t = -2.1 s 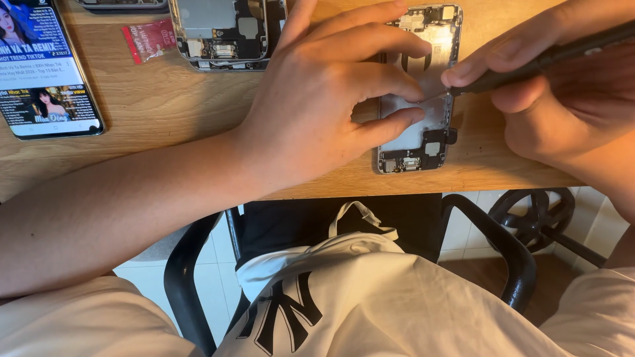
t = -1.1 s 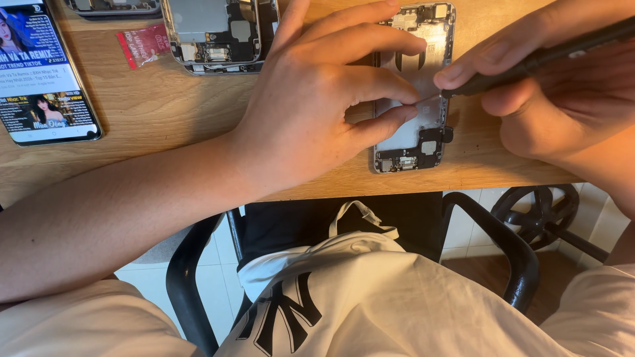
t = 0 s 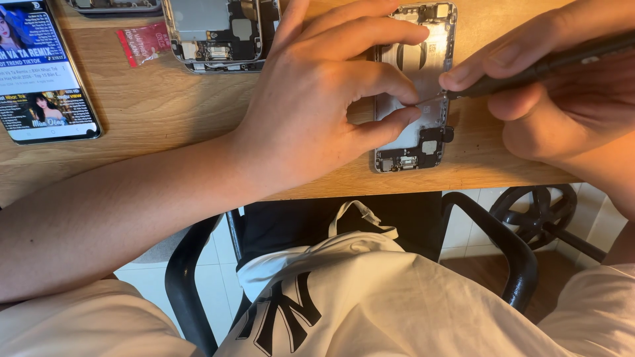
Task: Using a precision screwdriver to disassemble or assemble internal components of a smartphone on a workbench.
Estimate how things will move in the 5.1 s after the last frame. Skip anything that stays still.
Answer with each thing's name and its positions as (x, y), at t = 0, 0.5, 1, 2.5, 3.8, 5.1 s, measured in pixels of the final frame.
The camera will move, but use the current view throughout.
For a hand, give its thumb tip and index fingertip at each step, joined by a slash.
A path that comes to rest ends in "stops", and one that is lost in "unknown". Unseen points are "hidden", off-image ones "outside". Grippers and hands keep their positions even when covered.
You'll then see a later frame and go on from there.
black precision screwdriver: (536, 69) (537, 72) (539, 72) (540, 59) (551, 63) (523, 28)
stripped gray phone housing: (415, 88) (415, 88) (415, 88) (415, 88) (412, 90) (421, 121)
left hand: (416, 109)/(405, 105) (417, 107)/(415, 105) (409, 139)/(423, 70) (424, 116)/(417, 111) (390, 149)/outside (398, 172)/(395, 39)
right hand: (507, 88)/(497, 64) (505, 93)/(491, 70) (508, 93)/(493, 70) (532, 81)/(517, 54) (510, 86)/(513, 54) (472, 34)/(493, 39)

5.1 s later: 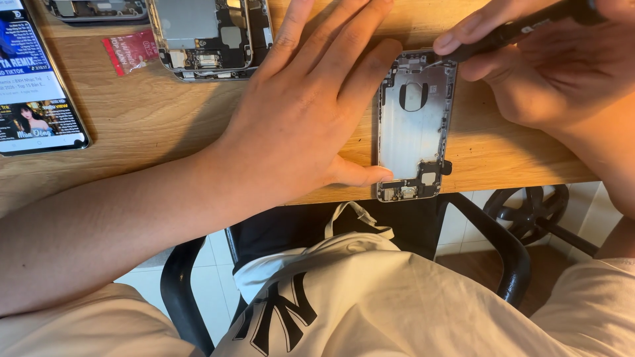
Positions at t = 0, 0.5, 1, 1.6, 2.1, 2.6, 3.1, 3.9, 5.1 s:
black precision screwdriver: (516, 32) (519, 42) (517, 44) (521, 54) (506, 53) (618, 39) (603, 99) (579, 192) outside
stripped gray phone housing: (415, 125) (416, 125) (416, 124) (415, 124) (414, 124) (418, 126) (453, 32) (440, 79) outside
left hand: (393, 176)/(387, 44) (394, 176)/(389, 40) (396, 179)/(388, 41) (393, 180)/(399, 52) (389, 202)/(410, 69) (380, 206)/(413, 118) (401, 85)/(421, 32) (424, 127)/(460, 133) outside
right hand: (465, 37)/(486, 43) (477, 89)/(542, 11) (525, 71)/(518, 45) (545, 79)/(512, 54) (468, 59)/(473, 74) (514, 80)/(579, 83) outside (504, 129)/(484, 129) outside

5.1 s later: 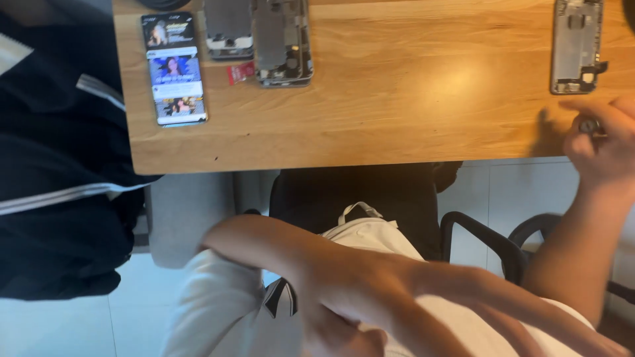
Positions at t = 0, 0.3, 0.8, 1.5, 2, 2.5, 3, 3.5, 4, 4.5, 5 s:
black precision screwdriver: (591, 127) (533, 167) (363, 115) (331, 88) (444, 122) (435, 155) (512, 23) (404, 2) (411, 15) (402, 21) (402, 31)
silver phone housing with logic board: (278, 35) (278, 35) (278, 35) (273, 29) (380, 63) (380, 86) (390, 88) (389, 97) (389, 98) stops
left hand: (385, 219)/(406, 248) (368, 258)/(405, 273) (311, 193)/(355, 197) (271, 140)/(279, 145) (267, 138)/(277, 148) (272, 137)/(287, 146) (401, 84)/(375, 31) (385, 109)/(373, 47) (379, 114)/(364, 56) (381, 124)/(368, 50) (381, 123)/(366, 56)
right hand: (584, 122)/(566, 99) (526, 122)/(489, 135) (338, 111)/(321, 92) (292, 81)/(281, 69) (388, 99)/(385, 94) (390, 140)/(394, 129) (501, 21)/(502, 14) (405, 9)/(405, 2) (410, 40)/outside (394, 34)/outside (395, 41)/(419, 3)

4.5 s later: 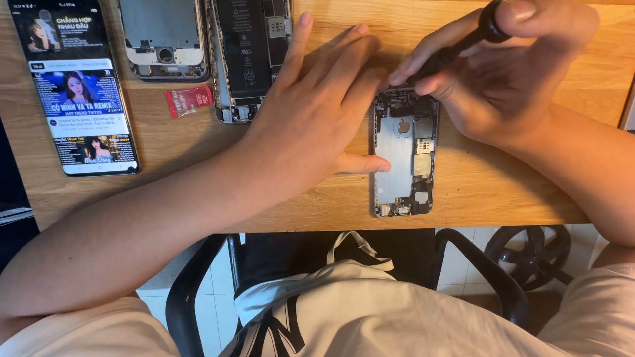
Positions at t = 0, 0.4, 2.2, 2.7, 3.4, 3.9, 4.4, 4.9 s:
black precision screwdriver: (449, 56) (442, 64) (446, 69) (441, 58) (438, 66) (437, 77) (439, 100) (440, 93)
left hand: (387, 173)/(378, 70) (387, 171)/(374, 78) (391, 148)/(378, 78) (393, 148)/(377, 78) (388, 142)/(380, 143) (388, 179)/(373, 83) (386, 174)/(380, 87) (385, 165)/(381, 87)
right hand: (426, 64)/(506, 22) (424, 69)/(490, 33) (430, 88)/(513, 39) (434, 63)/(426, 68) (426, 79)/(457, 52) (421, 93)/(513, 52) (428, 107)/(485, 88) (432, 111)/(480, 80)

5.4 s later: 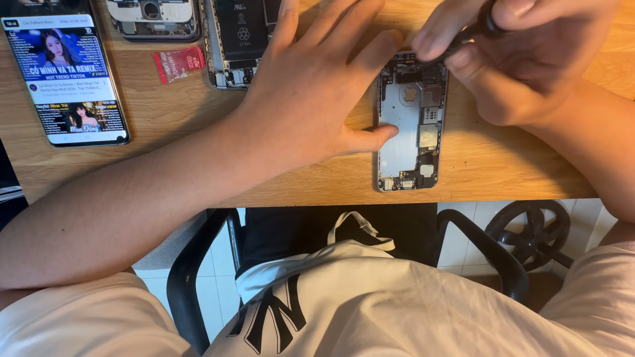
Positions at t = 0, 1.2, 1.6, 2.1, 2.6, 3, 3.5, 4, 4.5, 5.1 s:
black precision screwdriver: (460, 39) (464, 18) (453, 19) (447, 26) (445, 40) (446, 50) (459, 35) (449, 31) (455, 25) (456, 32)
left hand: (390, 133)/(389, 47) (396, 90)/(391, 89) (397, 120)/(377, 49) (390, 132)/(377, 39) (389, 132)/(371, 41) (390, 134)/(376, 43) (391, 137)/(380, 43) (390, 135)/(383, 45) (395, 125)/(392, 41) (392, 117)/(388, 46)
right hand: (457, 44)/(509, 17) (468, 18)/(457, 21) (437, 37)/(503, 8) (417, 54)/outside (415, 78)/(490, 19) (423, 70)/(489, 32) (451, 43)/(510, 9) (440, 56)/(503, 2) (433, 59)/(494, 0) (431, 66)/(520, 8)

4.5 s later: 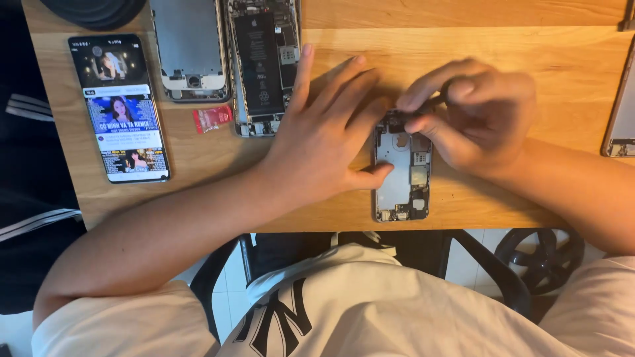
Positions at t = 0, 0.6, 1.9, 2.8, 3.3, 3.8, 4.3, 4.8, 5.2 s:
black precision screwdriver: (429, 105) (429, 111) hidden (421, 91) (424, 108) (423, 89) stops
left hand: (390, 169)/(384, 105) (387, 162)/(382, 107) (393, 156)/(387, 157) (387, 182)/(368, 99) (385, 181)/(372, 102) (384, 179)/(367, 102) (384, 180)/(370, 102) (384, 154)/(378, 113) (352, 113)/(379, 117)
right hand: (416, 124)/(452, 96) (413, 131)/(471, 102) unknown

